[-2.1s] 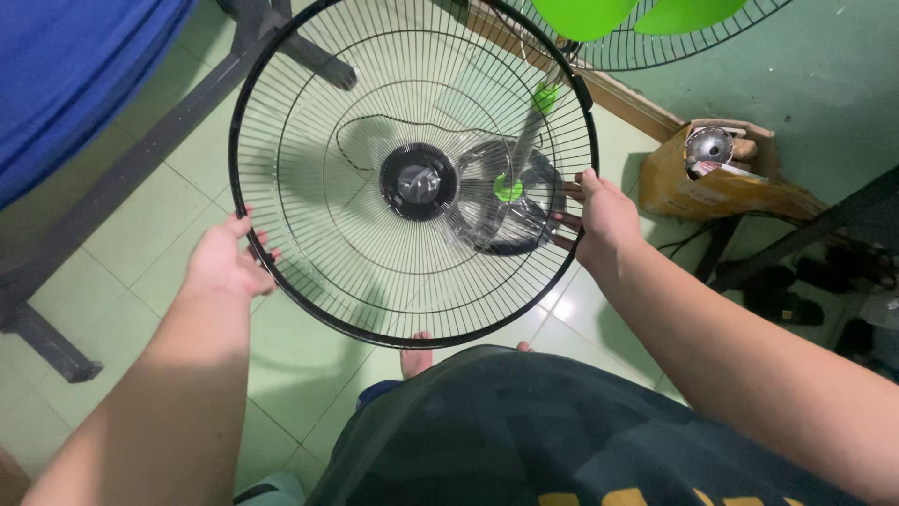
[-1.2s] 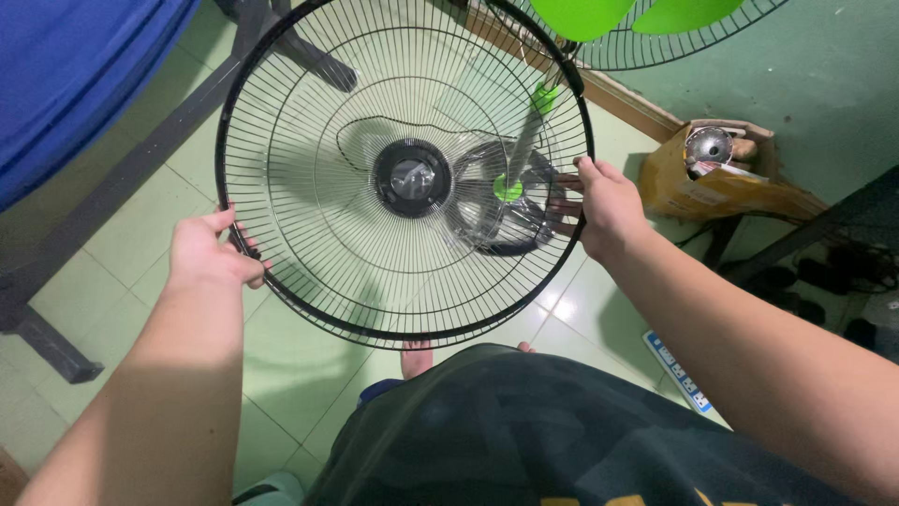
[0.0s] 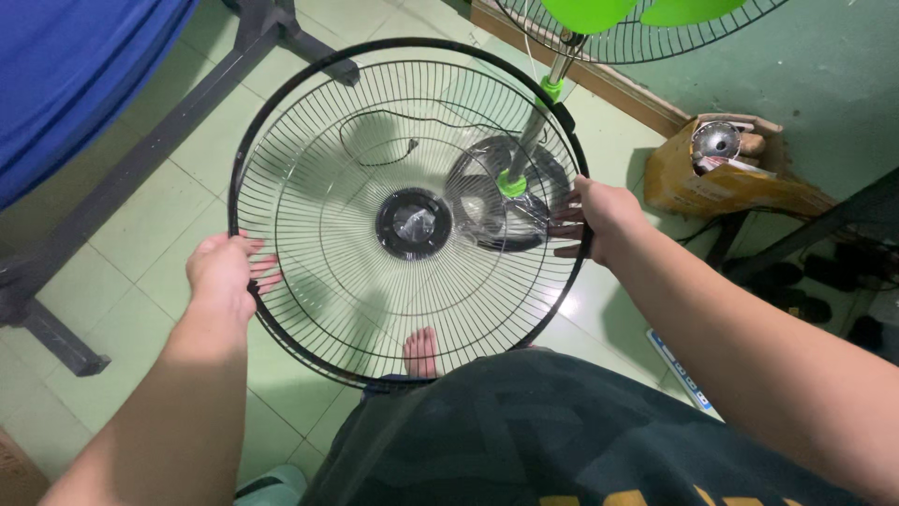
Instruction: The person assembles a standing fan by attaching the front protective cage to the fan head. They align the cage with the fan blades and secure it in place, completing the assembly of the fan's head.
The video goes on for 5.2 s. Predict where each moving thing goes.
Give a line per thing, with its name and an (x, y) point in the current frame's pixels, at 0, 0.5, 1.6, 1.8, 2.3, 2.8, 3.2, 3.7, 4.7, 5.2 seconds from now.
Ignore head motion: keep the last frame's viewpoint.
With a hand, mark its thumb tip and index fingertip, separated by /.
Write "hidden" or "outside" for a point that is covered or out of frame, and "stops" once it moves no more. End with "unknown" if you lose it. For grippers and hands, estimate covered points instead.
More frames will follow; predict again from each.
round black wire front fan cage with rim: (413, 224) (399, 221) (445, 234) (454, 235) (456, 232) (455, 236) (457, 232) (426, 209) (437, 199) (416, 162)
left hand: (252, 244)/(245, 234) (219, 222)/(215, 184) (274, 162)/(289, 117) (286, 148)/(301, 114) (295, 121)/(298, 116) (302, 125)/(300, 122) (297, 124)/(293, 129) (260, 72)/(258, 80) (256, 179)/(266, 185) (216, 134)/(227, 137)
right hand: (578, 180)/(562, 199) (572, 134)/(563, 132) (571, 72)/(562, 94) (580, 75)/(576, 100) (581, 81)/(582, 91) (582, 92)/(579, 105) (586, 90)/(584, 99) (559, 65)/(556, 81) (563, 58)/(561, 71) (562, 41)/(560, 50)

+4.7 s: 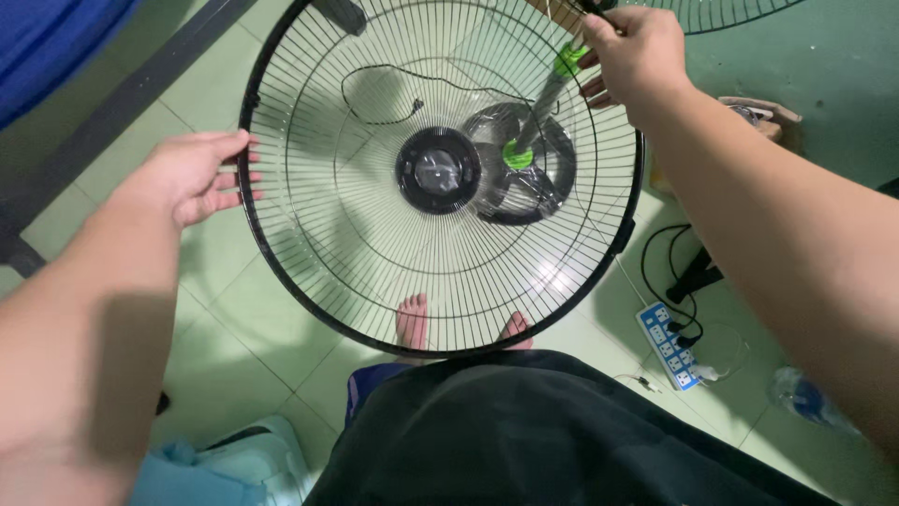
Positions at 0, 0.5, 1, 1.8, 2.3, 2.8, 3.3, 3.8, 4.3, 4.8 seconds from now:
round black wire front fan cage with rim: (437, 170) (416, 128) (421, 179) (419, 201) (421, 210) (427, 220) (434, 205) (418, 160) (424, 113) (412, 161)
left hand: (241, 134)/(253, 142) (197, 81)/(210, 85) (205, 112)/(218, 121) (185, 101)/(204, 113) (207, 112)/(208, 124) (234, 138)/(238, 138) (249, 205)/(257, 204) (240, 214)/(238, 208) (258, 224)/(265, 219) (278, 275)/(280, 275)
right hand: (587, 20)/(583, 35) (587, 0)/(583, 11) (593, 62)/(584, 74) (605, 105)/(593, 114) (603, 112)/(589, 120) (599, 117)/(589, 126) (607, 117)/(597, 129) (605, 68)/(595, 70) (638, 55)/(622, 67) (606, 92)/(596, 102)

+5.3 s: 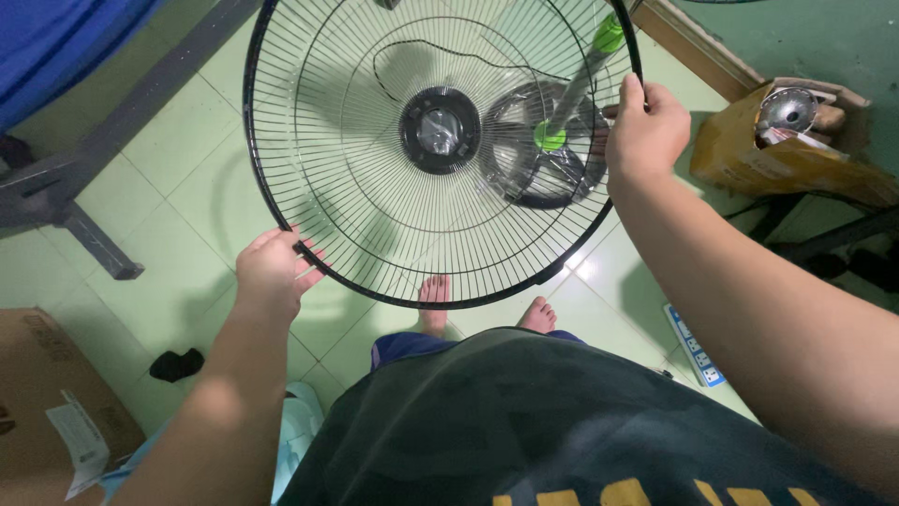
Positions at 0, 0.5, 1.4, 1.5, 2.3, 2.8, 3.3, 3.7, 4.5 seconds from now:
round black wire front fan cage with rim: (438, 129) (425, 135) (429, 149) (426, 143) (409, 98) (417, 69) (403, 110) (395, 132) (449, 247)
left hand: (292, 236)/(294, 233) (278, 232)/(282, 229) (275, 228)/(275, 217) (270, 220)/(271, 211) (292, 234)/(291, 229) (351, 234)/(347, 232) (282, 213)/(271, 211) (238, 163)/(227, 152) (423, 162)/(421, 144)
right hand: (630, 74)/(620, 89) (612, 92)/(604, 103) (602, 119)/(589, 133) (602, 112)/(588, 131) (604, 52)/(591, 63) (614, 60)/(596, 75) (549, 151)/(543, 163) (536, 197)/(541, 202) (437, 158)/(442, 142)

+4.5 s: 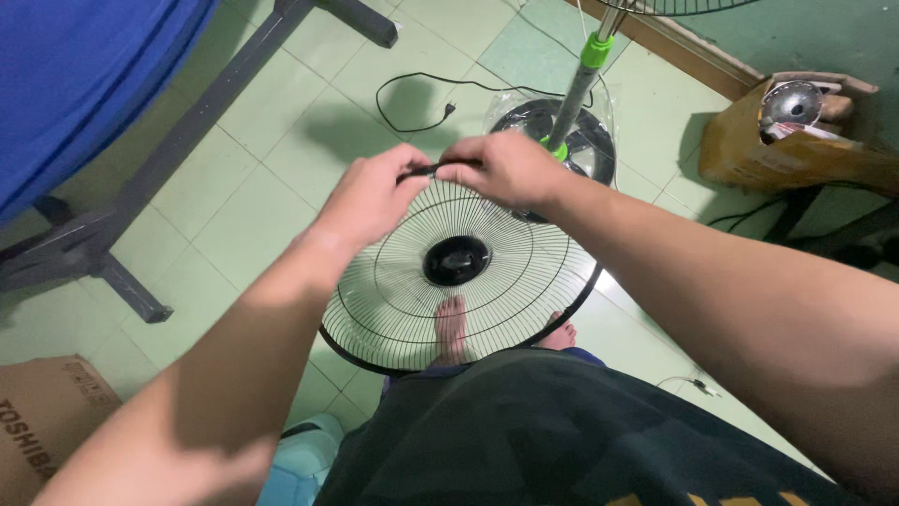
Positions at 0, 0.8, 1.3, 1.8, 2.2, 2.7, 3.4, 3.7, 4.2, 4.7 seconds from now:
round black wire front fan cage with rim: (457, 260) (455, 241) (475, 261) (478, 267) (485, 274) (494, 273) (510, 264) (517, 257) (530, 253) (537, 268)
left hand: (426, 180)/(424, 164) (464, 87)/(458, 86) (476, 119)/(485, 115) (477, 121)/(496, 123) (500, 125)/(511, 132) (457, 126)/(454, 131) (406, 153)/(407, 166) (413, 145)/(412, 155) (446, 100)/(445, 112) (490, 105)/(471, 115)
right hand: (439, 175)/(443, 160) (487, 90)/(499, 95) (507, 122)/(520, 122) (515, 124)/(523, 126) (530, 135)/(534, 133) (556, 134)/(563, 148) (593, 129)/(594, 137) (610, 127)/(607, 127) (658, 106)/(654, 119) (668, 126)/(666, 138)

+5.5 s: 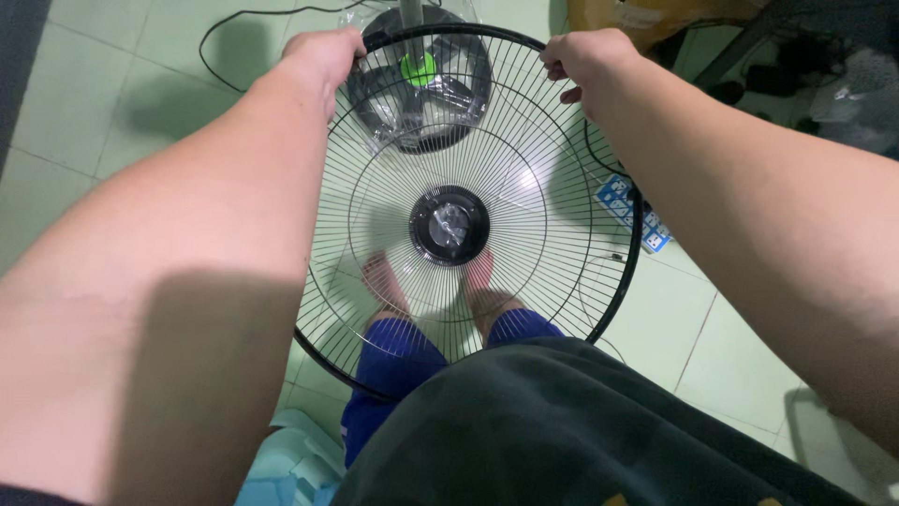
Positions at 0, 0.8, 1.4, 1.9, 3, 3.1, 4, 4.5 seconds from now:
round black wire front fan cage with rim: (448, 225) (447, 222) (448, 216) (441, 211) (429, 191) (437, 184) (477, 205) (471, 204)
left hand: (365, 47)/(356, 53) (361, 34)/(355, 41) (345, 51)/(341, 61) (323, 55)/(331, 71) (287, 31)/(290, 41) (298, 27)/(296, 40) (326, 153)/(327, 144) (323, 142)/(327, 131)
right hand: (546, 50)/(547, 63) (549, 50)/(550, 67) (548, 49)/(552, 61) (565, 70)/(567, 82) (593, 104)/(582, 121) (598, 98)/(590, 112) (608, 111)/(605, 107) (609, 111)/(604, 106)

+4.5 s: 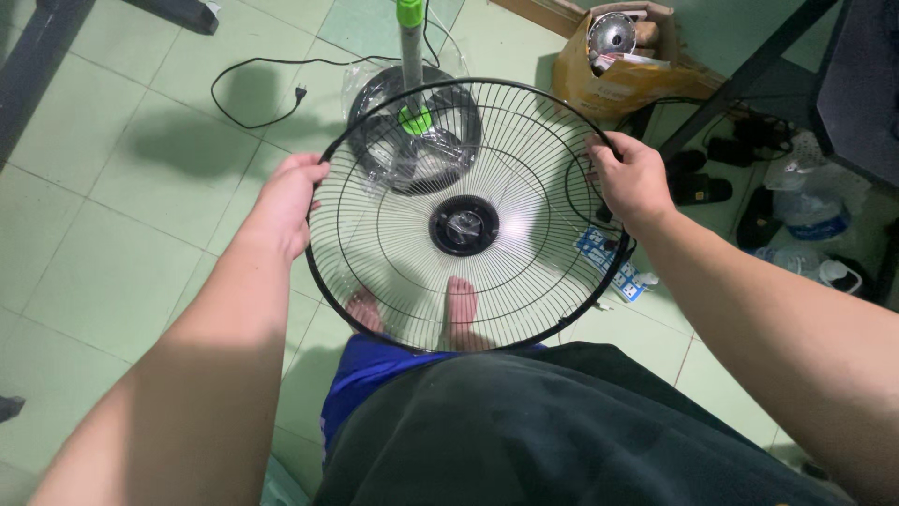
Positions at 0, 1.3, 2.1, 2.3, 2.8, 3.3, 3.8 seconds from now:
round black wire front fan cage with rim: (464, 225) (445, 206) (443, 202) (442, 205) (435, 202) (413, 155) (378, 162)
left hand: (326, 164)/(329, 154) (296, 122)/(296, 114) (320, 111)/(316, 103) (326, 104)/(323, 93) (341, 110)/(337, 100) (353, 110)/(341, 91) (345, 80)/(335, 61)
right hand: (590, 145)/(585, 140) (566, 94)/(564, 96) (547, 106)/(549, 101) (549, 108)/(550, 102) (532, 124)/(531, 115) (494, 117)/(504, 89) (445, 86)/(445, 57)

